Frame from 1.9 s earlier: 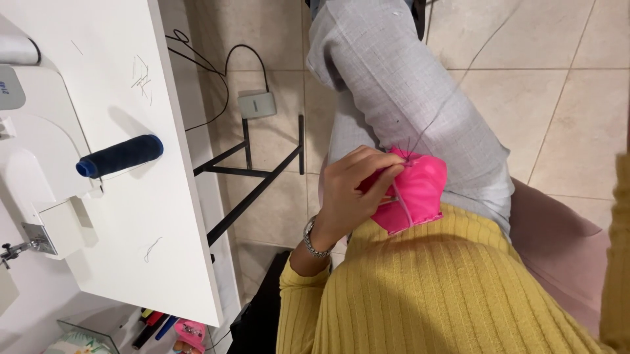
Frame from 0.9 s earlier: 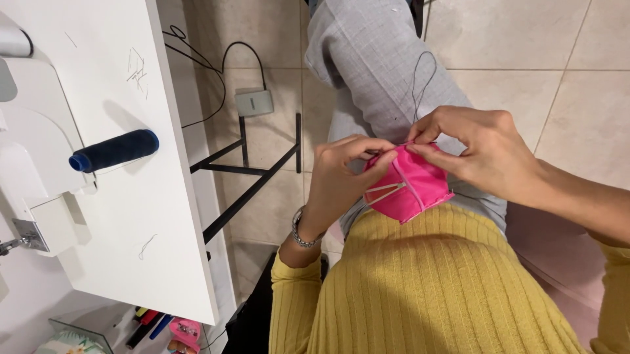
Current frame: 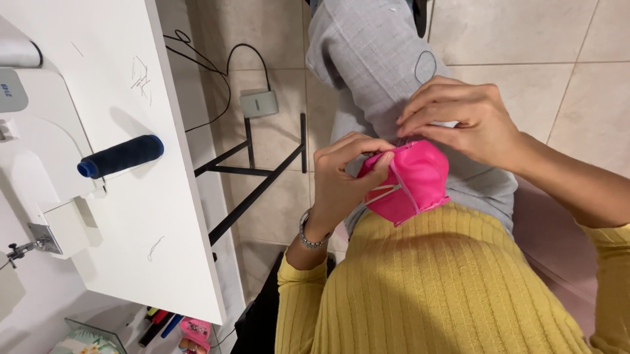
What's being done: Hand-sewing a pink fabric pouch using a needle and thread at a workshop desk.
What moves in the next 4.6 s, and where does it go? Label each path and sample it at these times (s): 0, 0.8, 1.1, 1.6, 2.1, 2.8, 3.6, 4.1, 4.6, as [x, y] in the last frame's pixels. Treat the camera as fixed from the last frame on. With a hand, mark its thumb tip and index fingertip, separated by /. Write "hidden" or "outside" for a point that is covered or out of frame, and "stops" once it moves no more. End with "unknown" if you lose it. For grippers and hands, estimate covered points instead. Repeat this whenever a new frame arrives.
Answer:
pink fabric zipper pouch: [408, 181] [409, 179] [410, 182] [411, 164] [410, 165] [397, 172] [409, 170] stops
sewing needle with dark thread: [402, 139] [402, 140] [396, 141] [463, 137] [519, 133] [399, 130] [410, 136] [404, 145] [403, 145]
left hand: [390, 152]/[392, 150] [395, 150]/[396, 145] [394, 150]/[394, 145] [389, 137]/[389, 133] [391, 137]/[391, 133] [373, 141]/[385, 141] [380, 144]/[383, 141] [387, 148]/[387, 146] [389, 153]/[389, 145]
right hand: [407, 134]/[401, 131] [409, 135]/[405, 131] [406, 148]/[403, 145] unknown

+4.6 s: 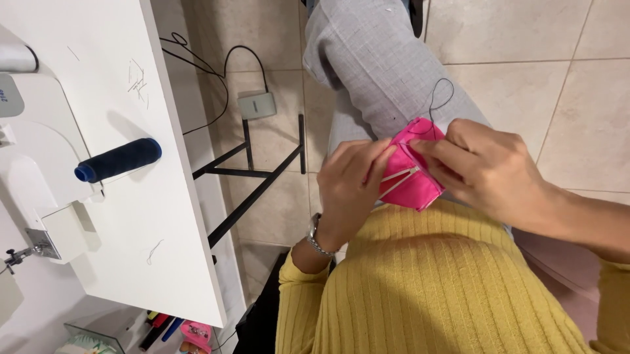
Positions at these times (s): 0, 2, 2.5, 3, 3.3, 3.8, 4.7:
pink fabric zipper pouch: [411, 169] [426, 171] [426, 170] [426, 168] [424, 169] [410, 172] [415, 175]
sewing needle with dark thread: [406, 144] hidden hidden [456, 62] [407, 92] [404, 100] [400, 138]
left hand: [391, 151]/[391, 144] [397, 146]/[403, 141] [398, 147]/[404, 141] [399, 145]/[402, 140] [390, 145]/[395, 139] [382, 147]/[384, 140] [391, 155]/[395, 149]

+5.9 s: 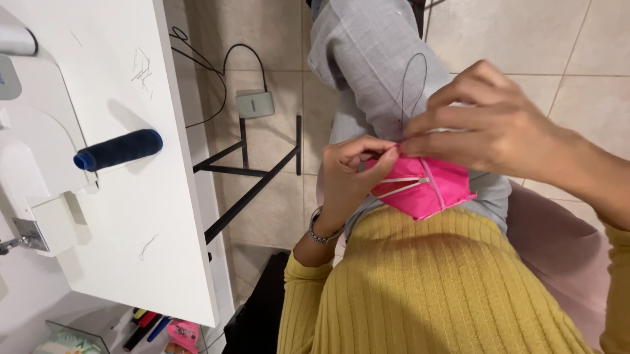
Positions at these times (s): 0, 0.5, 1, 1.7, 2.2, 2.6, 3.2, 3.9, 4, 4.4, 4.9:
pink fabric zipper pouch: [423, 183] [412, 164] [413, 163] [406, 179] [405, 176] [405, 173] [405, 172] [400, 164] stops
sewing needle with dark thread: [403, 138] hidden hidden [402, 139] [406, 146] stops
left hand: [397, 152]/[398, 150] [383, 142]/[379, 136] [384, 141]/[379, 136] [377, 146]/[389, 143] [388, 150]/[388, 146] [394, 152]/[392, 148] [396, 149]/[394, 156] [387, 151]/[387, 158] stops

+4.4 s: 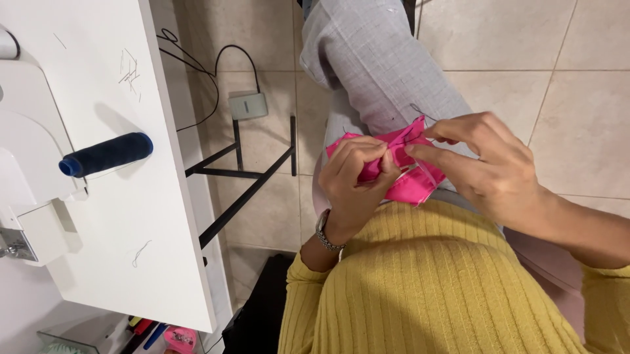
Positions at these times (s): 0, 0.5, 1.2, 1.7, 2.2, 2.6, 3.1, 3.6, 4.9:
pink fabric zipper pouch: [400, 162] [400, 162] [399, 161] [398, 155] [397, 150] [398, 149] [387, 142] [385, 144] [392, 149]
sewing needle with dark thread: [402, 146] [403, 148] [403, 146] [398, 145] [394, 137] [398, 138] [426, 144] [426, 160] [428, 162]
left hand: [385, 148]/[384, 154] [383, 151]/[383, 156] [384, 149]/[384, 154] [386, 146]/[384, 156] [385, 140]/[385, 150] [389, 141]/[391, 148] [403, 144]/[405, 169] [409, 150]/[413, 164] [416, 159]/[417, 169]
right hand: [425, 149]/[416, 143] [418, 149]/[422, 144] [419, 149]/[423, 143] [384, 197]/[411, 149] [413, 131]/[408, 138] [418, 142]/[409, 144] [443, 146]/[435, 146] [434, 155]/[434, 156] [435, 164]/[437, 157]

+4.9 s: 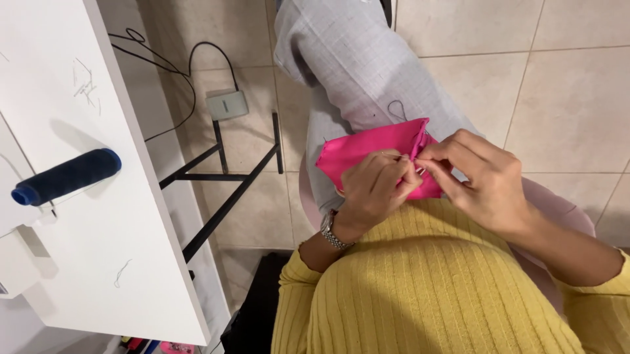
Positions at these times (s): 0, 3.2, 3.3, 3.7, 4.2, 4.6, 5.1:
pink fabric zipper pouch: [376, 149] [381, 162] [376, 165] [367, 157] [371, 137] stops
sewing needle with dark thread: [413, 160] hidden hidden hidden hidden [372, 62] [374, 42]
small metal scissors: hidden hidden hidden hidden outside [419, 77] [428, 42]
left hand: [401, 158]/[403, 168] [365, 127]/[382, 119] [369, 130]/[379, 123] [373, 109]/[376, 100] [359, 62]/[370, 51] [375, 37]/[378, 29] [373, 31]/[375, 18]

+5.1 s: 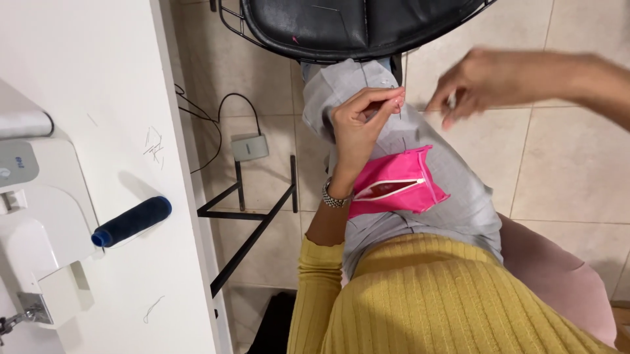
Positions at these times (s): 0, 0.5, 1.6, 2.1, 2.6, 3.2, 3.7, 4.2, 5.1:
sewing needle with dark thread: [400, 108] hidden [439, 227] [440, 235] [439, 248] [453, 155] [420, 169] [399, 207] [487, 227]
left hand: [399, 100]/[401, 90] [377, 106]/[365, 93] [420, 227]/[410, 228] [427, 235]/[423, 242] [427, 235]/[432, 243] [318, 210]/[320, 201] [374, 212]/[376, 207] [391, 217]/[396, 216] [344, 203]/[345, 195]
right hand: [446, 123]/[427, 113] [412, 33]/[398, 25] [443, 230]/[446, 218] [444, 237]/[448, 227] [452, 257]/[446, 250] [571, 118]/[567, 107] [496, 138]/[485, 139] [411, 191]/[406, 191] unknown

